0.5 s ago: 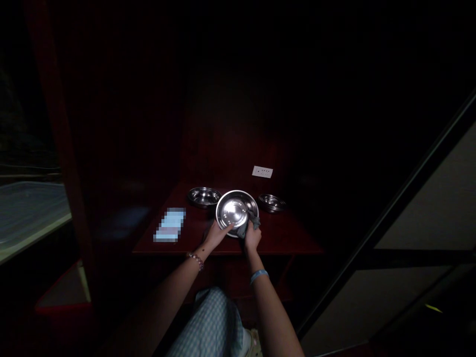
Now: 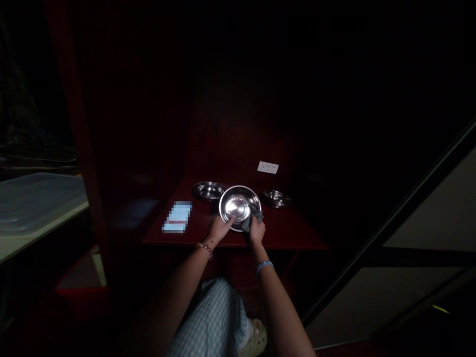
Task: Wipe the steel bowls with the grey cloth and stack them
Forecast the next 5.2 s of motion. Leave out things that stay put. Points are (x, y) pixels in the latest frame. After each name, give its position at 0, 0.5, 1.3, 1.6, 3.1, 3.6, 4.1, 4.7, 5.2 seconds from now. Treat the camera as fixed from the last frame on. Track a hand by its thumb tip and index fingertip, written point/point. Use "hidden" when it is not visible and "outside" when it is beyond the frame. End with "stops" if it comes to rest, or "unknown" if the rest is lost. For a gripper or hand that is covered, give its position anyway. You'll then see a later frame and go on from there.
left hand: (234, 217)/(233, 216) (227, 216)/(229, 209) (224, 215)/(227, 213) (224, 215)/(227, 213) (237, 218)/(233, 210) (229, 213)/(227, 205) (229, 208)/(222, 200) (227, 214)/(225, 204) (223, 213)/(225, 206)

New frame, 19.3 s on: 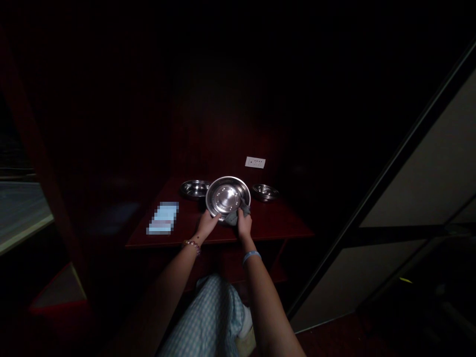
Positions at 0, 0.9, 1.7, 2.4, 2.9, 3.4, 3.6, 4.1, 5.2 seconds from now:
large steel bowl: (228, 199) (227, 199) (225, 201) (223, 205) (225, 210) (228, 209) (228, 208) (230, 209) (231, 214)
grey cloth: (237, 214) (235, 215) (235, 216) (241, 213) (241, 213) (232, 204) (228, 205) (224, 222) (247, 224)
left hand: (219, 213)/(217, 204) (218, 212)/(216, 202) (211, 208)/(212, 203) (207, 204)/(209, 202) (210, 202)/(212, 201) (207, 203)/(214, 200) (208, 203)/(214, 202) (209, 203)/(216, 205) (207, 195)/(210, 189)
right hand: (239, 207)/(235, 209) (238, 208)/(234, 210) (238, 207)/(236, 209) (244, 205)/(250, 206) (239, 208)/(242, 203) (232, 204)/(231, 196) (228, 205)/(225, 197) (222, 226)/(215, 221) (233, 232)/(228, 230)

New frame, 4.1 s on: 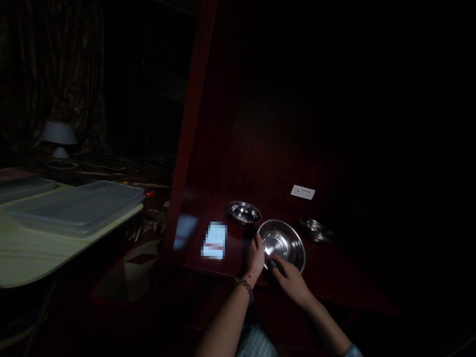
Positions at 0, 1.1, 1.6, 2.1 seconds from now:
grey cloth: (275, 263) (302, 272) (299, 273) (298, 271)
left hand: (257, 233)/(262, 236) (255, 224)/(257, 217) (248, 221)/(248, 223) (248, 222)/(245, 224)
right hand: (273, 267)/(263, 257) (283, 277)/(277, 274) stops

